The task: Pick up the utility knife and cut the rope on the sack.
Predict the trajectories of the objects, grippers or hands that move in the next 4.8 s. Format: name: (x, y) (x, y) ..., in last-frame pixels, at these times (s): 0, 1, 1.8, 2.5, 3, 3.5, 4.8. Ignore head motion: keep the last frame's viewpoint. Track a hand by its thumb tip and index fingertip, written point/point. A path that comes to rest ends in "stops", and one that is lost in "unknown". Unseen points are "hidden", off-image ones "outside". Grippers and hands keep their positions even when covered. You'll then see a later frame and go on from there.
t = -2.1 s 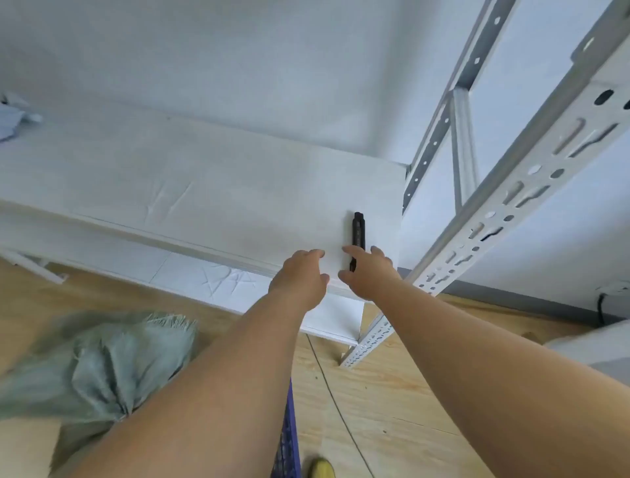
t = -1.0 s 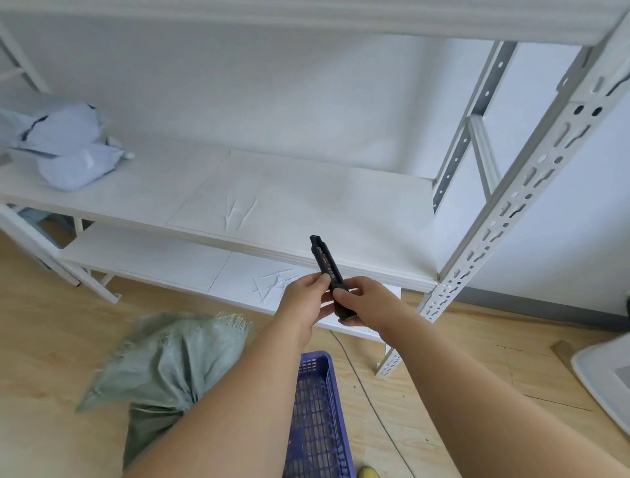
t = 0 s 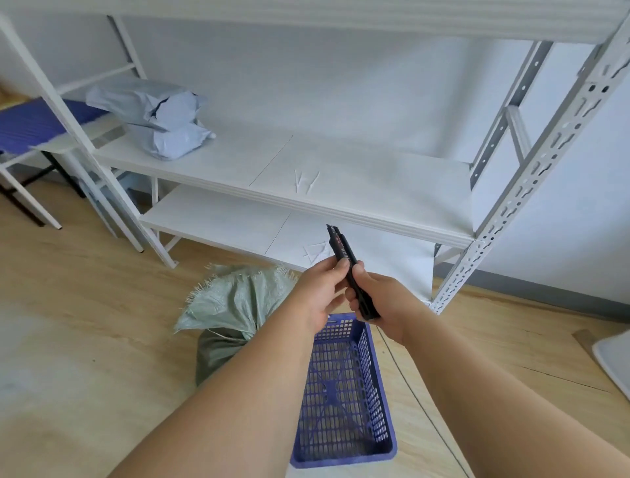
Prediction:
black utility knife: (353, 274) (310, 351) (268, 358) (259, 355) (272, 338) (265, 328) (258, 338)
green woven sack: (236, 330) (236, 330) (236, 330) (238, 345) (250, 351) stops
white zip tie: hidden hidden hidden (243, 342) (243, 342) (226, 338) hidden
left hand: (348, 263)/(360, 262) (236, 341)/(242, 341) (217, 328)/(220, 323) (233, 356)/(247, 342) (262, 343)/(262, 326) (249, 327)/(247, 328) (247, 333)/(248, 321)
right hand: (352, 264)/(341, 287) (292, 343)/(299, 340) (255, 346)/(269, 335) (251, 357)/(255, 357) (264, 336)/(265, 334) (256, 327)/(256, 325) (249, 329)/(248, 326)

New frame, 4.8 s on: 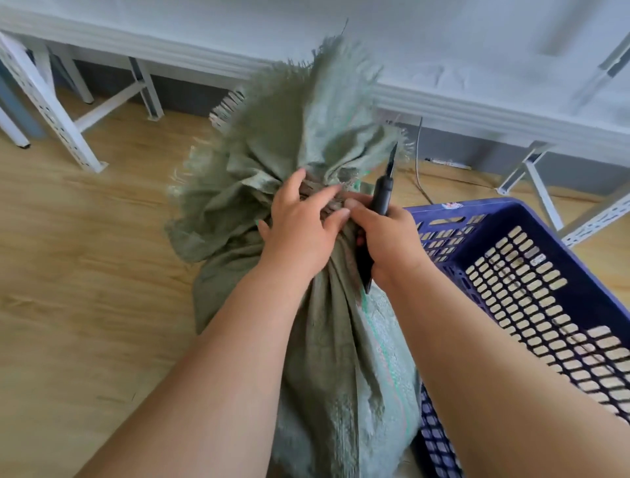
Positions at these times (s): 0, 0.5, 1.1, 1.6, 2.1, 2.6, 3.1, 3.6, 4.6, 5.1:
black utility knife: (374, 227) (381, 245) (380, 252) (382, 248) (378, 250) (378, 248) (384, 242) (382, 213) (381, 237) (383, 238)
green woven sack: (310, 291) (314, 304) (317, 309) (315, 309) (317, 307) (317, 304) (316, 306) (312, 294) (312, 305) (322, 304)
white zip tie: hidden (324, 223) (335, 223) (340, 223) (337, 224) (333, 223) (346, 217) (324, 188) (345, 206) (353, 219)
left hand: (348, 212)/(341, 185) (340, 229)/(327, 225) (354, 235)/(352, 201) (374, 237)/(353, 194) (345, 235)/(340, 205) (344, 234)/(339, 205) (355, 231)/(352, 193) (344, 198)/(328, 177) (346, 226)/(353, 190) (341, 206)/(336, 209)
right hand: (348, 202)/(344, 195) (340, 210)/(350, 213) (348, 233)/(357, 235) (356, 214)/(360, 223) (351, 209)/(358, 223) (351, 210)/(351, 211) (357, 206)/(358, 215) (355, 174)/(362, 189) (357, 199)/(358, 207) (355, 207)/(361, 216)

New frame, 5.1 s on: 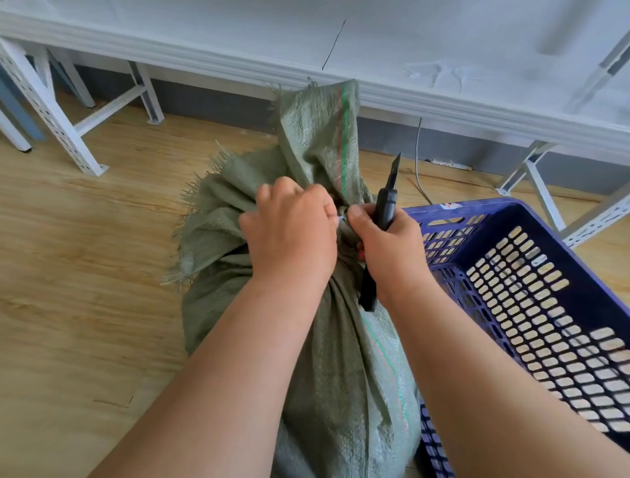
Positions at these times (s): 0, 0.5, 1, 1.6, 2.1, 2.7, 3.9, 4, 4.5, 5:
black utility knife: (378, 239) (377, 237) (388, 238) (417, 266) (432, 295) (431, 296) (434, 287) (436, 287) (451, 302) (450, 305)
green woven sack: (320, 306) (312, 306) (314, 310) (317, 312) (337, 323) (339, 319) (343, 317) (344, 317) (349, 316) (345, 321)
white zip tie: (341, 218) (341, 217) (342, 217) (350, 219) (374, 230) (374, 233) (384, 227) (384, 226) (388, 221) (388, 238)
left hand: (334, 206)/(330, 209) (335, 221)/(333, 225) (356, 247)/(342, 204) (349, 236)/(355, 202) (373, 242)/(376, 210) (376, 241)/(377, 215) (386, 235)/(384, 212) (388, 235)/(382, 213) (390, 232)/(392, 208) (390, 243)/(391, 228)
right hand: (349, 207)/(355, 216) (344, 210)/(348, 215) (360, 202)/(360, 211) (404, 206)/(402, 213) (416, 265)/(404, 242) (413, 266)/(404, 244) (424, 248)/(426, 252) (423, 247)/(425, 250) (424, 247)/(417, 257) (419, 250)/(410, 261)

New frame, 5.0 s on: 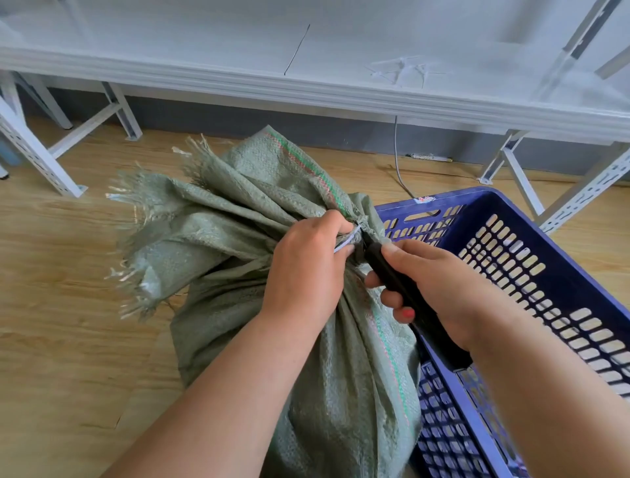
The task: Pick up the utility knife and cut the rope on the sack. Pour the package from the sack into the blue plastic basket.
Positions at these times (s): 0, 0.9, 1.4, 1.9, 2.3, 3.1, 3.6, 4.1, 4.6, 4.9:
black utility knife: (413, 301) (414, 287) (407, 287) (407, 285) (436, 258) (407, 223) (476, 154) (511, 124) (473, 72) (439, 132)
green woven sack: (310, 325) (312, 326) (314, 328) (308, 331) (318, 327) (327, 314) (409, 183) stops
white zip tie: (348, 239) (342, 231) (332, 230) (320, 232) (325, 232) (348, 206) (439, 103) (450, 73) (440, 39) (425, 55)
left hand: (350, 243)/(349, 228) (347, 233)/(348, 216) (343, 235)/(346, 220) (338, 239)/(340, 225) (344, 229)/(344, 212) (364, 214)/(353, 167) (444, 108)/(442, 94) (443, 56)/(443, 59) (417, 72)/(412, 51) (432, 105)/(414, 96)
right hand: (379, 248)/(372, 259) (386, 236)/(375, 265) (382, 236)/(371, 265) (388, 231)/(358, 261) (400, 205)/(389, 228) (370, 195)/(373, 212) (448, 104)/(446, 112) (471, 65)/(473, 79) (445, 48)/(450, 53) (445, 83)/(430, 110)

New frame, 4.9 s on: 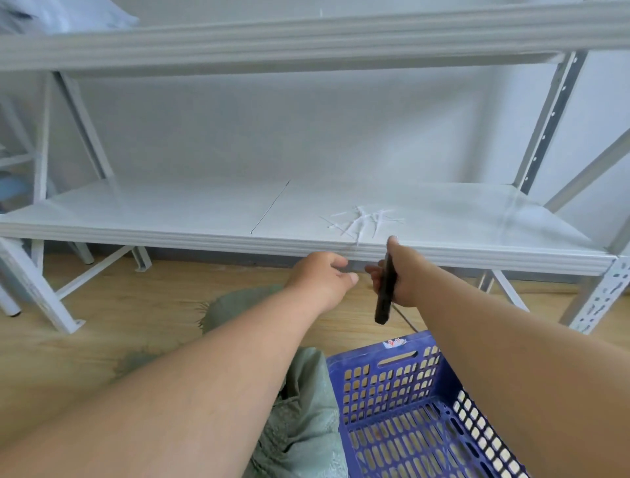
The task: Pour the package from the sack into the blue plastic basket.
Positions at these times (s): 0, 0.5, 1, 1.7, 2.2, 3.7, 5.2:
black utility knife: (386, 284) (382, 259) (393, 260) (411, 252) (347, 338) (436, 474) (446, 404)
green woven sack: (290, 409) (290, 409) (290, 409) (290, 409) (290, 409) outside outside
left hand: (359, 274)/(348, 261) (393, 290)/(395, 286) (395, 293)/(396, 285) (419, 280)/(421, 272) (255, 336)/(255, 333) outside (271, 447)/(295, 404)
right hand: (383, 242)/(374, 264) (385, 251)/(368, 261) (390, 270)/(382, 261) (404, 258)/(388, 268) (315, 327)/(322, 331) (404, 443)/(406, 433) (413, 396)/(426, 396)

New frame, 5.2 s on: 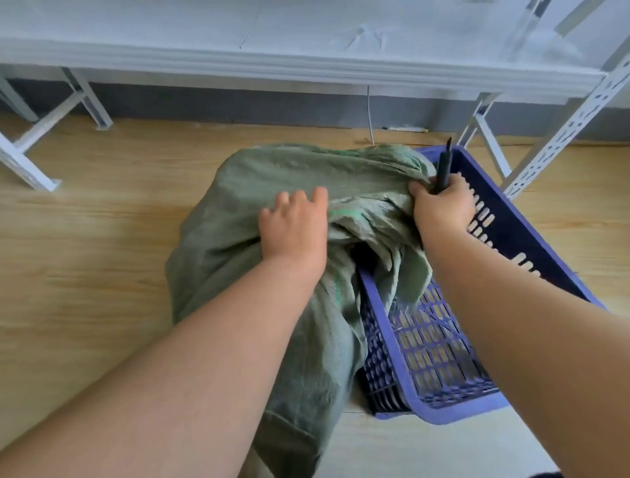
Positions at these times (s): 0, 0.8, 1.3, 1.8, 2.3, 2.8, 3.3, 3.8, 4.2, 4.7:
black utility knife: (440, 187) (405, 234) (342, 260) (355, 253) (369, 247) (383, 240) (362, 212) (391, 185) (391, 170) (469, 32)
green woven sack: (285, 276) (300, 285) (291, 288) (299, 289) (317, 294) (313, 296) (290, 301) (294, 289) (298, 227) (363, 82)
left hand: (300, 219)/(315, 192) (279, 262)/(272, 229) (240, 252)/(229, 236) (264, 219)/(266, 218) (281, 219)/(281, 217) (292, 224)/(293, 222) (181, 225)/(159, 223) (198, 233)/(206, 239) (211, 147)/(200, 160) (353, 8)/outside
right hand: (413, 185)/(423, 186) (382, 240)/(395, 242) (315, 266)/(342, 226) (404, 271)/(426, 298) (440, 280)/(445, 284) (358, 238)/(363, 238) (335, 205)/(343, 208) (377, 191)/(374, 171) (383, 160)/(371, 152) (409, 18)/(411, 18)

